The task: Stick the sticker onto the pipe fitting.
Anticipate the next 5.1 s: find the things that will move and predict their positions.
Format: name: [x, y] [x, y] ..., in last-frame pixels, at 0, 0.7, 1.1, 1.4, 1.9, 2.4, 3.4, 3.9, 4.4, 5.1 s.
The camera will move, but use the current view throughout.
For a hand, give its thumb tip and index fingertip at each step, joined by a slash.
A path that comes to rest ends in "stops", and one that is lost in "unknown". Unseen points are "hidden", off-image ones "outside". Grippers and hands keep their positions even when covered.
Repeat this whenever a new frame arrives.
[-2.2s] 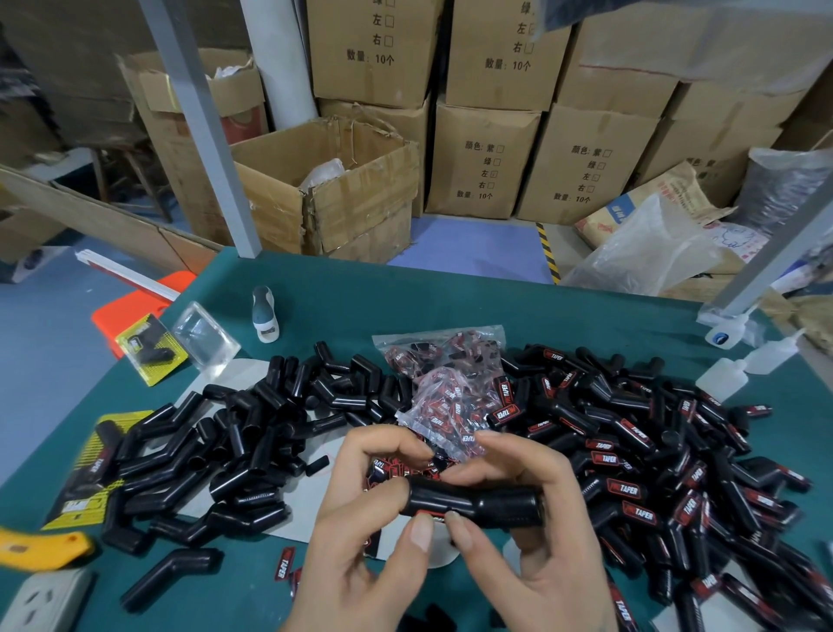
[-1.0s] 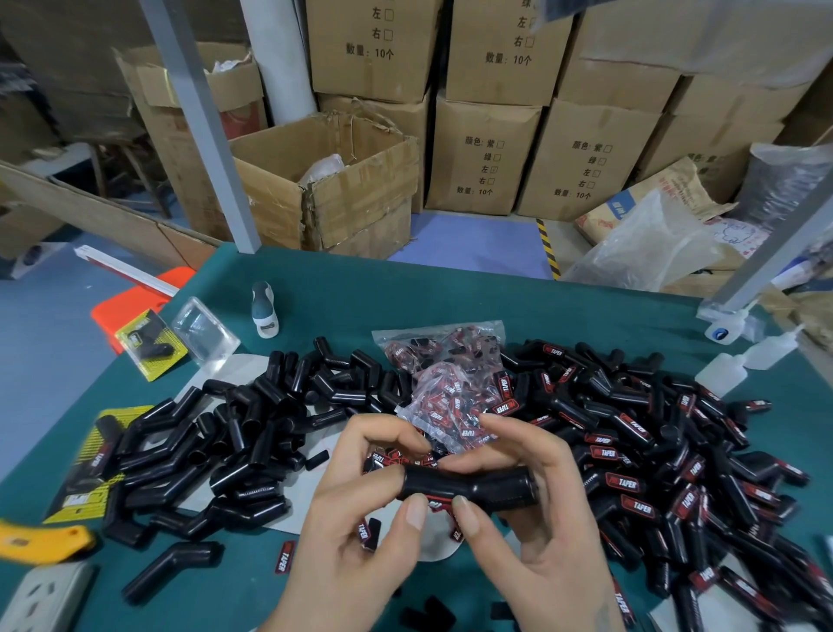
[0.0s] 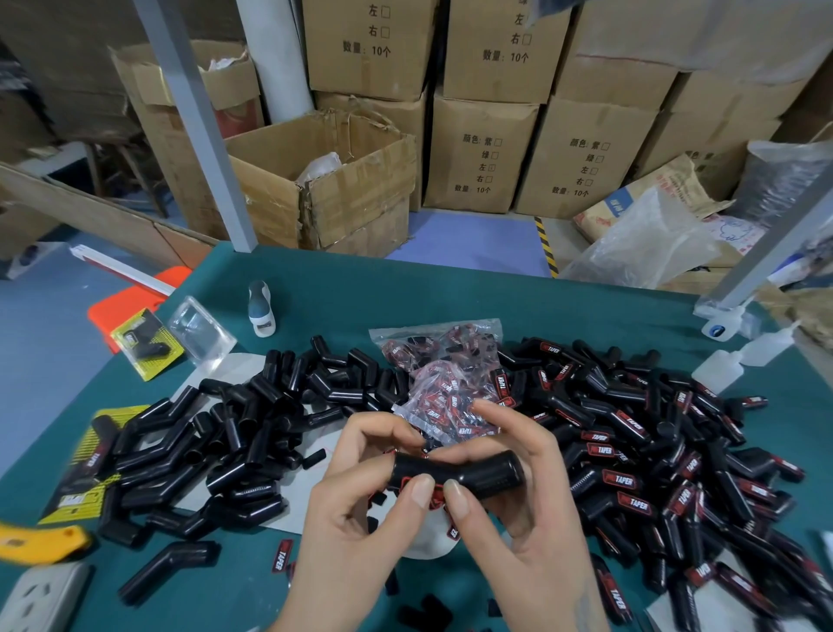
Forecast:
left hand: [421, 469]/[440, 480] [413, 467]/[424, 478] [407, 458]/[449, 468] [415, 462]/[448, 478] [416, 455]/[438, 472] [424, 469]/[439, 480] [445, 486]/[450, 475] [432, 490]/[442, 481] [433, 486]/[438, 481] [437, 477]/[436, 465]
right hand: [452, 492]/[479, 408] [440, 496]/[467, 405] [466, 472]/[481, 403] [494, 449]/[480, 402] [491, 452]/[468, 409] [488, 480]/[479, 451] [445, 492]/[462, 456] [437, 493]/[455, 455] [442, 504]/[458, 462] [458, 511]/[475, 461]

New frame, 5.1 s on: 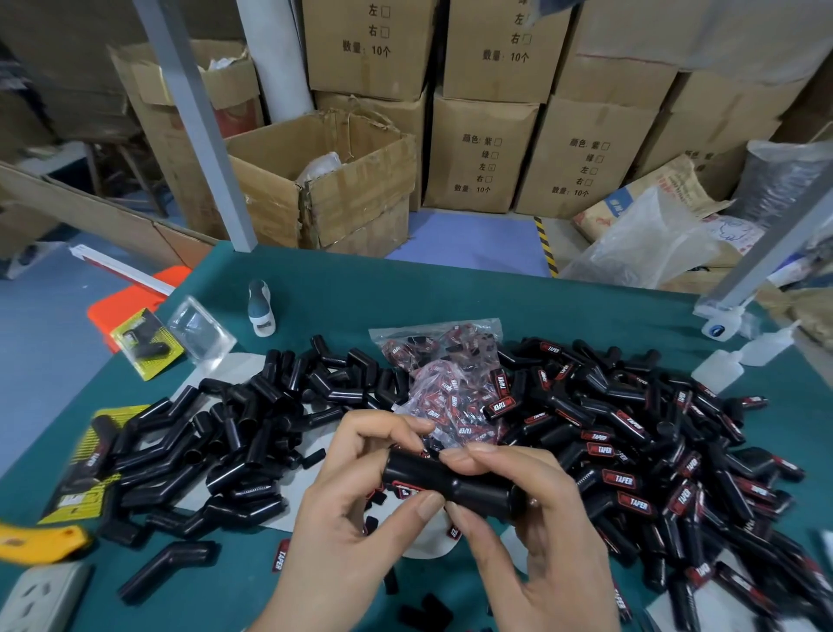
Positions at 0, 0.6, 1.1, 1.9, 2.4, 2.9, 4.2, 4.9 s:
black angled pipe fitting with red sticker: [454, 485] [451, 483] [454, 485] [454, 481] [443, 481] [443, 486] [441, 482] [436, 470]
left hand: [438, 477]/[436, 464] [428, 483]/[441, 457] [444, 481]/[444, 463] [436, 493]/[420, 421] [422, 493]/[460, 451] [421, 497]/[457, 455] [429, 490]/[465, 448] [418, 468]/[441, 440]
right hand: [458, 510]/[475, 461] [452, 516]/[469, 470] [456, 520]/[474, 476] [443, 522]/[457, 450] [463, 514]/[457, 489] [459, 505]/[457, 493] [464, 504]/[462, 499] outside

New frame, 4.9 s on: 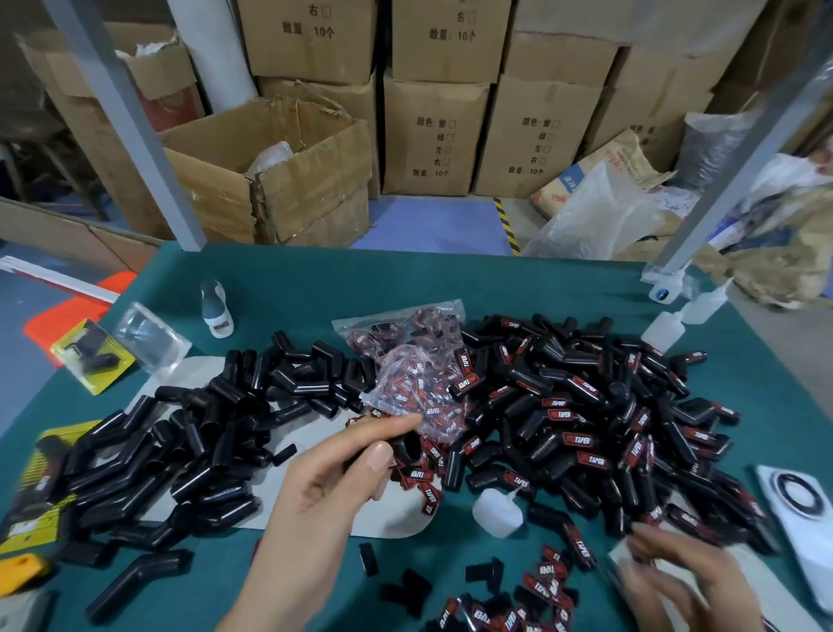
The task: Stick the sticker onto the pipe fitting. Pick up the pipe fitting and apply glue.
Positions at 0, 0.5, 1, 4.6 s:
right hand: [600, 600]/[601, 579] [480, 539]/[492, 507] unknown

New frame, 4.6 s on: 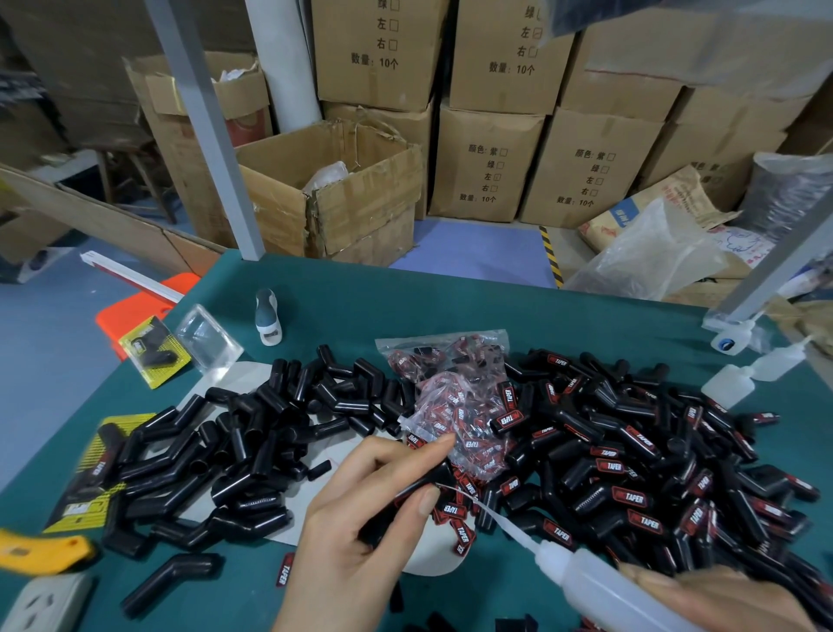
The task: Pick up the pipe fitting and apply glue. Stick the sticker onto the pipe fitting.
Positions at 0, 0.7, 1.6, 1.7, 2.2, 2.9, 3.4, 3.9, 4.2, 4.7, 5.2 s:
black angled pipe fitting with red sticker: hidden hidden [417, 508] [421, 510] [426, 508] [433, 514] [436, 507] [431, 510] [429, 509] [429, 480] [429, 484]

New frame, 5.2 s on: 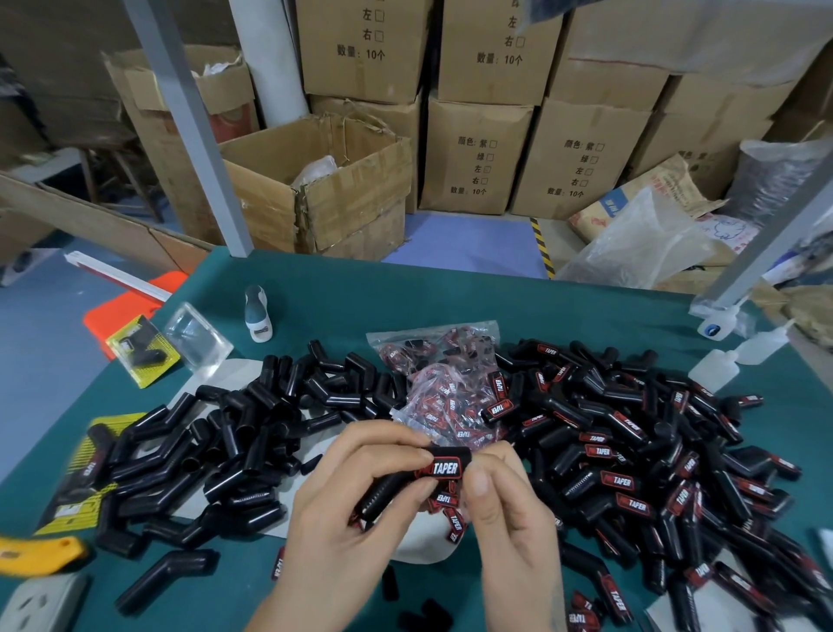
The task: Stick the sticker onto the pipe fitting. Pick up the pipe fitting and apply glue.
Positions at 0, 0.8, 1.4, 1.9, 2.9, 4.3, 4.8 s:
black angled pipe fitting with red sticker: [416, 472] [649, 467] hidden hidden hidden hidden hidden
plain black angled pipe fitting: hidden hidden [330, 413] [427, 480] [414, 468] [413, 432] [413, 433]
left hand: [426, 474]/[431, 460] [353, 451]/[359, 436] [344, 428]/[344, 409] [422, 489]/[446, 448] [414, 470]/[440, 446] [410, 440]/[418, 431] [406, 431]/[400, 420]
right hand: [472, 466]/[438, 502] [624, 447]/[631, 454] [455, 506]/[433, 499] [415, 524]/[437, 472] [537, 512]/[537, 475] [513, 503]/[524, 440] [502, 566]/[513, 530]

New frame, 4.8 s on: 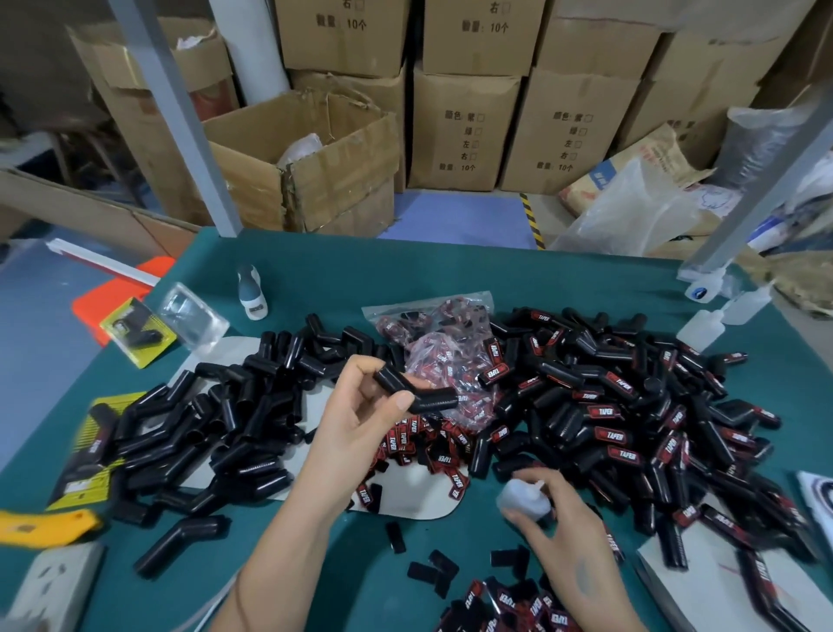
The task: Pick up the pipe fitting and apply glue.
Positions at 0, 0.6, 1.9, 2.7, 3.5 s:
white glue bottle with needle tip: [523, 500] [542, 486] [581, 409] [572, 415] [590, 422]
plain black angled pipe fitting: [415, 394] [438, 411] [381, 399] [397, 395] [379, 396]
left hand: [408, 392]/[401, 382] [417, 409]/[419, 386] [382, 405]/[398, 336] [401, 400]/[412, 347] [398, 403]/[403, 376]
right hand: [503, 517]/[512, 483] [532, 485]/[551, 450] [570, 412]/[568, 375] [556, 415]/[567, 381] [567, 417]/[588, 389]

